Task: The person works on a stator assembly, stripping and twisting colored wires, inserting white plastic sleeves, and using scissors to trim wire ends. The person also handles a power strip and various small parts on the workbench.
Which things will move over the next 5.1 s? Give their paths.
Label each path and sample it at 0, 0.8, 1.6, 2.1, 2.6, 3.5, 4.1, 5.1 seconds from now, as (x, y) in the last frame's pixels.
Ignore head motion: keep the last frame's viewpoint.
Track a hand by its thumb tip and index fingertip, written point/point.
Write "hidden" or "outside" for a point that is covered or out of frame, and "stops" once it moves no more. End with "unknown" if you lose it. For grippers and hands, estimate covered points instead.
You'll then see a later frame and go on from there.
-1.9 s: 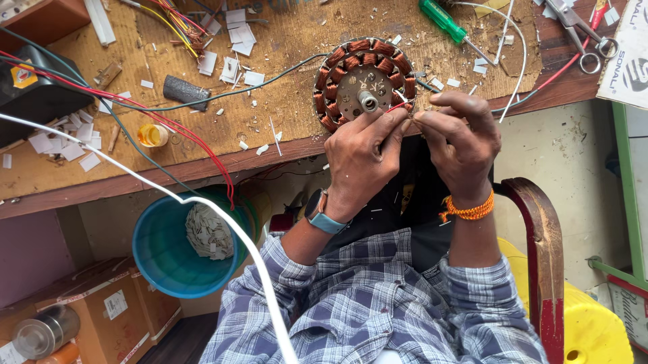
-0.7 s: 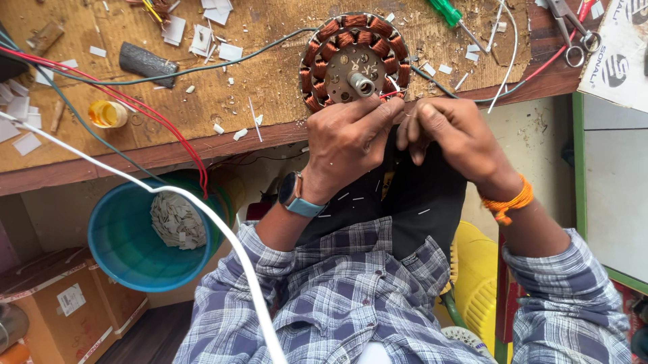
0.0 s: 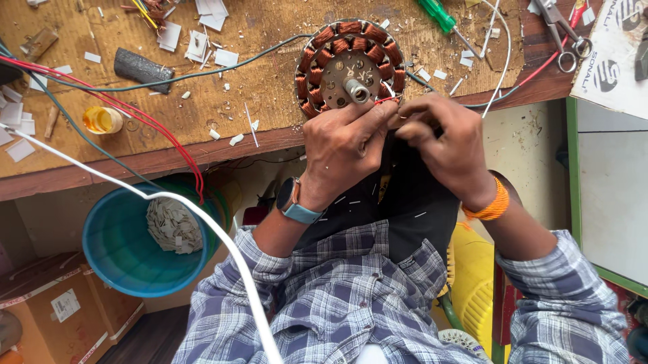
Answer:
copper-wound stator: (350, 72) (349, 77) (354, 78) (357, 70) (363, 75) (351, 83) (351, 83) (342, 83)
blue lead wire with white sleeve: hidden hidden hidden hidden (355, 161) (406, 199) (377, 194) (372, 137)
yellow lead wire with white sleeve: hidden (393, 117) (401, 117) (387, 108) (375, 121) (378, 101) stops
red lead wire with white sleeve: (385, 100) (385, 100) (385, 100) (385, 100) (389, 97) (356, 97) stops
left hand: (386, 123)/(396, 103) (384, 123)/(391, 105) (392, 122)/(395, 111) (368, 108)/(366, 96) (372, 114)/(368, 61) (408, 213)/(416, 189) (390, 202)/(386, 182) (363, 143)/(358, 131)
right hand: (408, 123)/(407, 122) (403, 126)/(410, 116) (408, 119)/(413, 113) (371, 150)/(374, 130) (369, 172)/(367, 162) (405, 203)/(418, 176) (395, 198)/(410, 156) (388, 110)/(389, 98)

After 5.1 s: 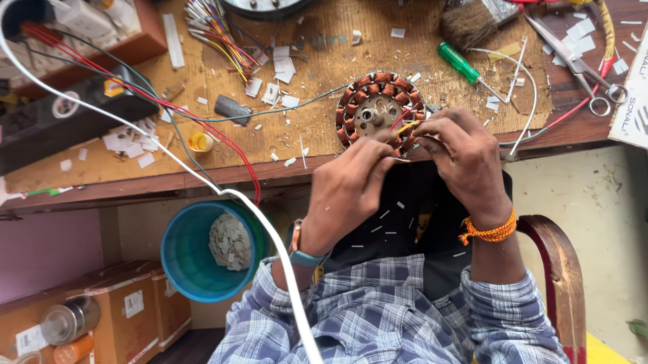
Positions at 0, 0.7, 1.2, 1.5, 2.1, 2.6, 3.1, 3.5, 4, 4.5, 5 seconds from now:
blue lead wire with white sleeve: (403, 159) (411, 164) (407, 163) (412, 148) (436, 153) (438, 153) hidden hidden hidden hidden hidden
left hand: (393, 162)/(390, 151) (398, 166)/(398, 157) (417, 169)/(426, 159) (416, 154)/(430, 141) (424, 155)/(433, 146) (422, 155)/(436, 144) (424, 154)/(433, 143) (426, 154)/(431, 143) (427, 155)/(424, 148) (428, 158)/(424, 151) (425, 161)/(423, 153)
right hand: (421, 139)/(421, 129) (431, 144)/(439, 144) (449, 165)/(455, 165) (448, 172)/(451, 173) (461, 160)/(458, 162) (461, 154)/(461, 159) (433, 144)/(441, 140) (441, 136)/(448, 132) (428, 151)/(435, 149) (431, 161)/(441, 162) (442, 143)/(448, 145)

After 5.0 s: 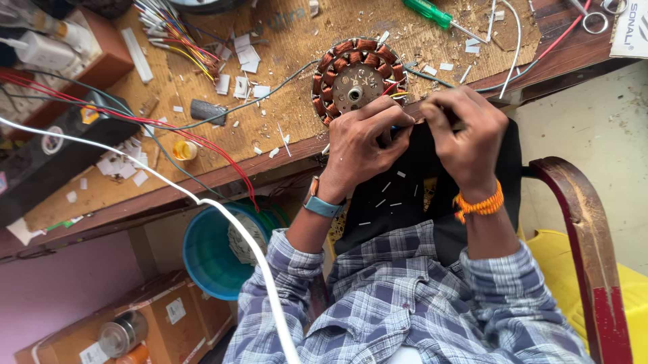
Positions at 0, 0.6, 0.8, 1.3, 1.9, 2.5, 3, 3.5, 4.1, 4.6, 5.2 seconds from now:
left hand: (410, 131)/(406, 124) (414, 128)/(412, 120) (413, 126)/(411, 118) (410, 129)/(407, 120) (411, 125)/(410, 117) (416, 121)/(413, 110) (416, 121)/(412, 107) (414, 117)/(407, 109) (413, 124)/(409, 112) (412, 120)/(409, 112) (414, 119)/(411, 113)
right hand: (424, 108)/(432, 109) (422, 116)/(429, 112) (417, 130)/(424, 125) (422, 114)/(431, 114) (413, 104)/(431, 101) (440, 110)/(425, 107) (426, 106)/(418, 110) (432, 109)/(422, 113) (433, 115)/(425, 115) (432, 110)/(424, 99) (430, 102)/(434, 104)

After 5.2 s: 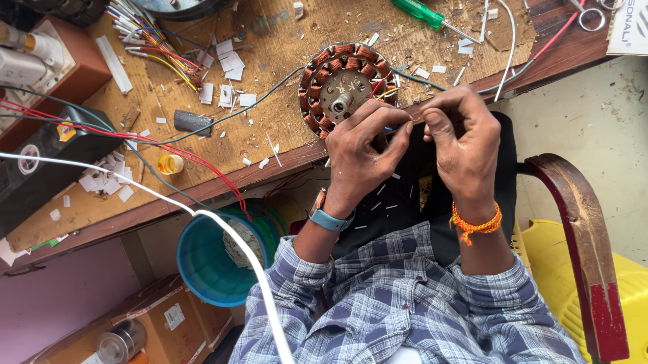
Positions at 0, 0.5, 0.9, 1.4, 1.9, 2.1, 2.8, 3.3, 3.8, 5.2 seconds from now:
left hand: (408, 126)/(405, 120) (409, 123)/(404, 119) (407, 119)/(402, 113) (408, 123)/(405, 114) (401, 122)/(398, 112) (402, 123)/(398, 111) (401, 128)/(398, 115) (398, 129)/(395, 118) (396, 127)/(392, 116) (391, 130)/(395, 118)
right hand: (424, 108)/(428, 109) (413, 110)/(429, 110) (415, 116)/(433, 115) (417, 121)/(422, 109) (414, 136)/(434, 102) (401, 119)/(413, 111) (405, 121)/(410, 117) (398, 127)/(408, 120) (403, 133)/(417, 114) (415, 125)/(411, 126)

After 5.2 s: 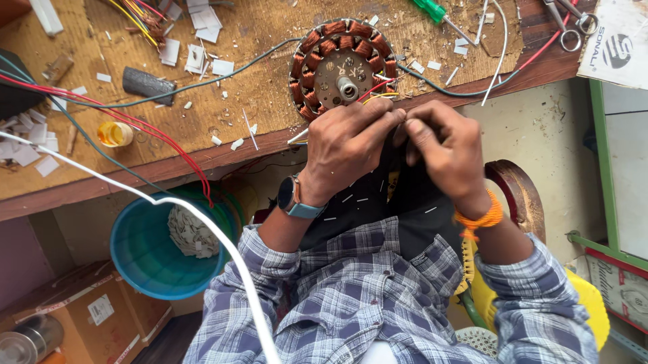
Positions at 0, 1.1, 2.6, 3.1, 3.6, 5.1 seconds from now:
steel scissors: (565, 16) (565, 16) (464, 162) (411, 140) (428, 162) (427, 150)
blue lead wire with white sleeve: hidden (406, 123) (406, 116) (400, 120) (395, 124) (393, 125)
red lead wire with white sleeve: (375, 89) (375, 89) (375, 89) (375, 89) hidden (393, 88)
left hand: (390, 122)/(399, 109) (395, 129)/(404, 117) (400, 121)/(399, 115) (398, 131)/(396, 125) (395, 115)/(400, 94) (393, 108)/(390, 80)
right hand: (410, 120)/(405, 120) (523, 70)/(496, 89) (419, 186)/(423, 169) (383, 187)/(404, 143) (393, 217)/(396, 166) (390, 189)/(402, 161)

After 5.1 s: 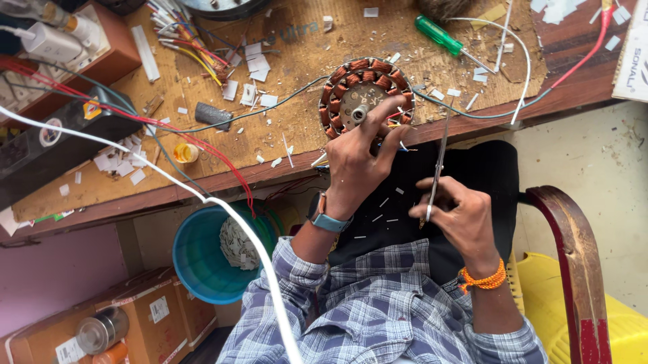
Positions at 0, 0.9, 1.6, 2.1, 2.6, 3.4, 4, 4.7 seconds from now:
copper-wound stator: (366, 102) (368, 101) (371, 100) (348, 109) (335, 122) (334, 114) (331, 116) (338, 114)
steel scissors: (439, 168) (426, 144) (517, 128) (580, 46) hidden hidden hidden hidden
blue lead wire with white sleeve: (401, 145) (401, 145) (401, 145) (356, 153) (338, 158) (299, 161) (367, 142) (372, 144)
yellow lead wire with white sleeve: (395, 116) hidden hidden (353, 138) (353, 141) (364, 136) (373, 132) (376, 133)
red lead wire with white sleeve: (397, 111) hidden hidden (343, 142) (342, 145) (355, 138) (367, 132) (373, 138)
left hand: (406, 130)/(401, 105) (401, 127)/(401, 115) (409, 124)/(407, 112) (341, 156)/(323, 133) (299, 182)/(288, 176) (298, 172)/(285, 161) (297, 176)/(298, 183) (293, 181)/(283, 171)
right hand: (409, 206)/(422, 180) (421, 199)/(443, 155) (498, 167)/(529, 130) (554, 91)/(570, 82) (447, 177)/(445, 159) (312, 154)/(311, 146) (307, 164)/(302, 158) (308, 163)/(310, 155)

